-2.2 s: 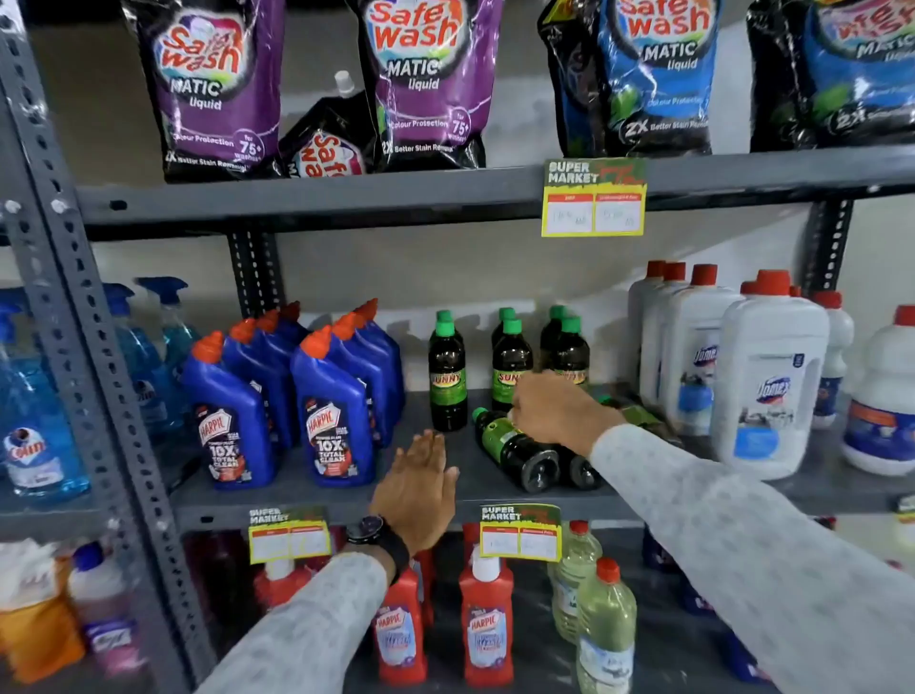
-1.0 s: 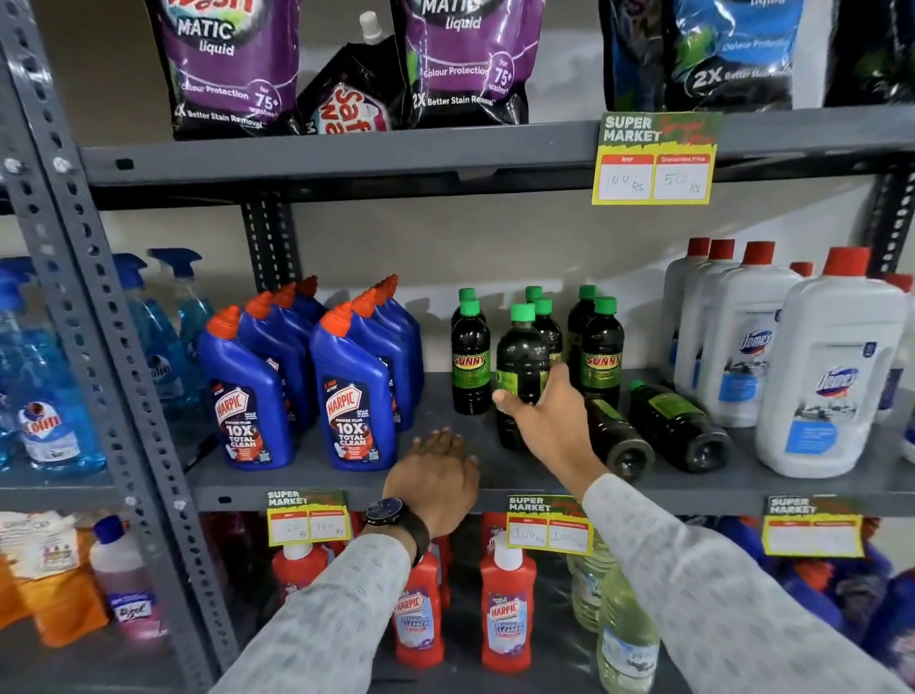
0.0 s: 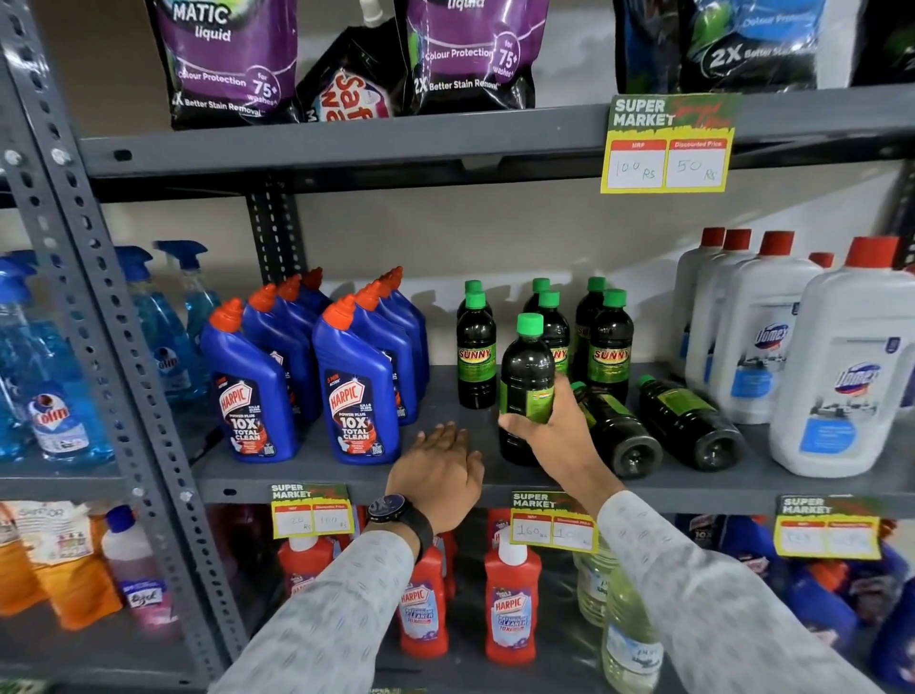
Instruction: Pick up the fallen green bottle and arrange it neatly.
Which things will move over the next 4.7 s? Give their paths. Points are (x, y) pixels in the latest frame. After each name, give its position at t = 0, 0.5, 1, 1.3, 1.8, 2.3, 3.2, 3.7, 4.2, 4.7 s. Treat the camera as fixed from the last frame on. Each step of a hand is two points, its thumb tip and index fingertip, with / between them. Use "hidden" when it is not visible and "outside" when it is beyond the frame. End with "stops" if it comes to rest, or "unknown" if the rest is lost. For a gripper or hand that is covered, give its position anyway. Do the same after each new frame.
dark Sunny bottle with green cap: (618, 434) (618, 434) (618, 434) (618, 434) (618, 434) (613, 434) (603, 398) (603, 397) (600, 395) (593, 396)
right hand: (497, 422)/(528, 378) (487, 430)/(529, 378) (494, 436)/(523, 383) (491, 438)/(521, 384) (499, 447)/(521, 391) (584, 417)/(614, 409) (575, 419)/(624, 396) (581, 440)/(596, 400) (578, 442)/(603, 396) (574, 449)/(604, 393)

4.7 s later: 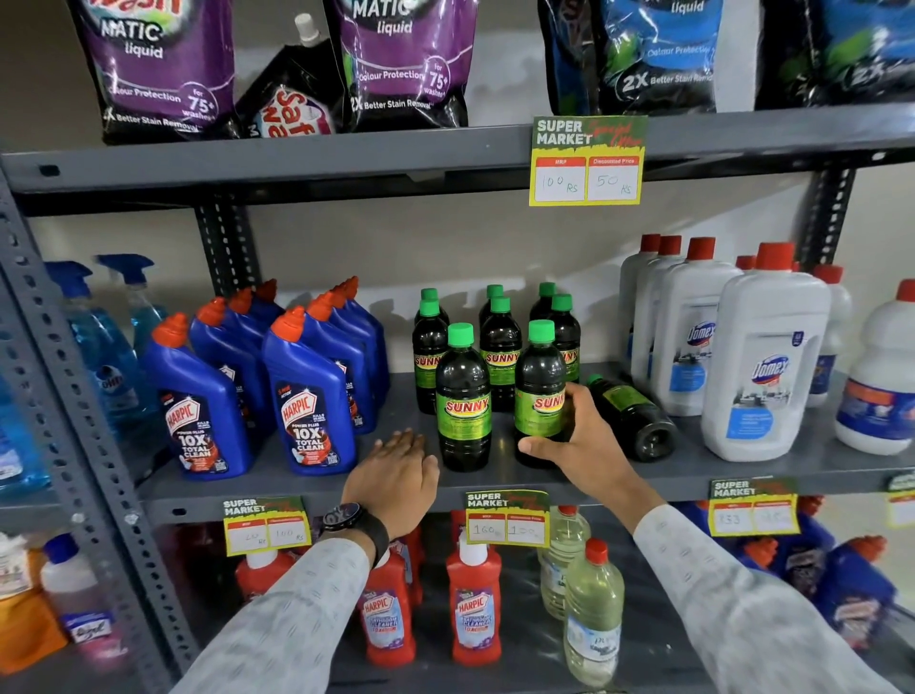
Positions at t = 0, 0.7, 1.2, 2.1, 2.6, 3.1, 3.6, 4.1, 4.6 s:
dark Sunny bottle with green cap: (633, 418) (633, 418) (604, 411) (624, 421) (615, 348) (610, 390) stops
right hand: (524, 448)/(551, 394) (514, 451)/(557, 394) (600, 388)/(609, 369) (599, 421)/(642, 395) (591, 381)/(628, 336) (574, 426)/(628, 367) (579, 423)/(606, 385) (581, 428)/(623, 384) (579, 430)/(626, 384)

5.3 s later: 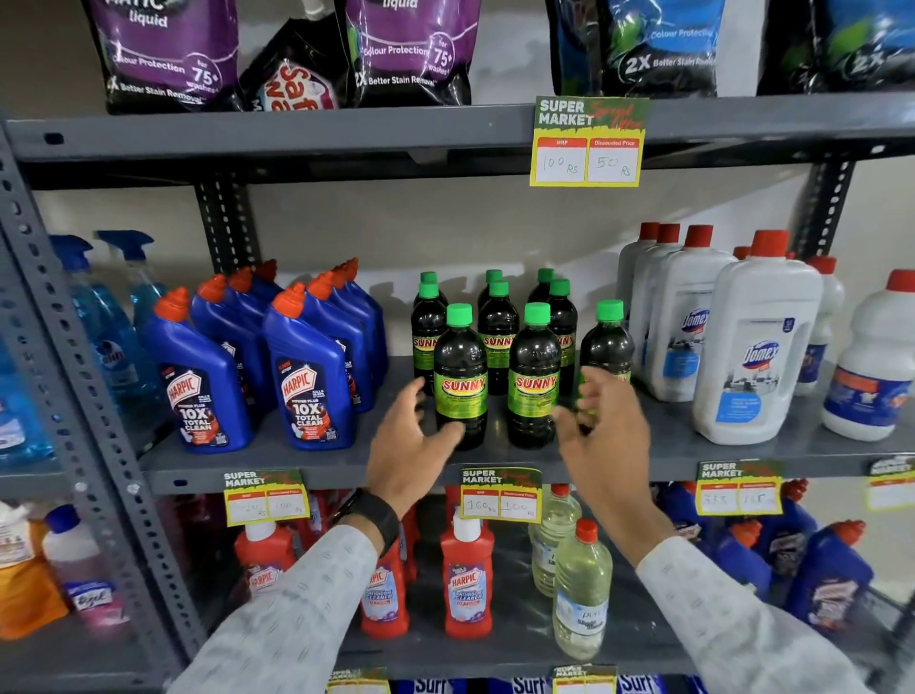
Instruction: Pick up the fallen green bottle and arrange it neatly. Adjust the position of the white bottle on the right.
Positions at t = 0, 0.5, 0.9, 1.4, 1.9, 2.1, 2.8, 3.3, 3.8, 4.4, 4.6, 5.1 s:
dark Sunny bottle with green cap: (460, 379) (439, 378) (423, 379) stops
dark Sunny bottle with green cap: (533, 378) (515, 376) (510, 377) stops
dark Sunny bottle with green cap: (606, 366) (606, 366) (606, 366) (606, 366) (605, 374) (596, 376) (584, 378) stops
large white Domex bottle: (756, 341) (756, 341) (756, 341) (756, 341) (756, 341) (756, 341) (756, 341) (756, 341) (757, 343) (764, 344) (771, 345) (778, 344)
left hand: (460, 422)/(422, 377) (463, 424)/(419, 382) (449, 429)/(403, 381) (450, 430)/(393, 375) (531, 434)/(459, 382) (531, 432)/(482, 382) (528, 434)/(485, 380) (553, 432)/(544, 391) (768, 435)/(705, 371) (749, 432)/(714, 381) stops
right hand: (554, 412)/(586, 369) (493, 426)/(535, 388) (486, 427)/(531, 384) (480, 434)/(532, 382) (576, 425)/(630, 382) (576, 429)/(613, 386) (575, 435)/(596, 382) (650, 415)/(674, 362) (838, 411)/(908, 367) (850, 418)/(898, 378) (846, 415)/(901, 384) (849, 415)/(904, 384)

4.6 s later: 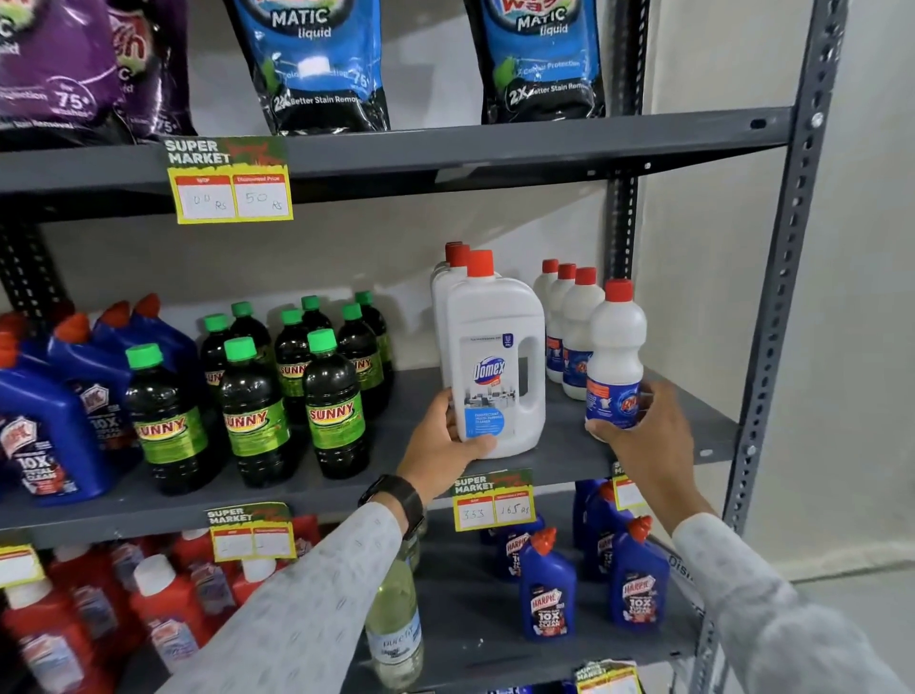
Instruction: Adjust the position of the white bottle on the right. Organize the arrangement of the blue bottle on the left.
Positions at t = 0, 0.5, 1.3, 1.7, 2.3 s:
large white Domex bottle: (495, 359) (496, 358) (353, 373) hidden hidden
left hand: (494, 442)/(473, 397) (494, 443)/(474, 397) outside outside outside
right hand: (586, 419)/(635, 385) (588, 419)/(637, 385) (58, 480)/(78, 426) outside/(88, 403) outside/(80, 408)

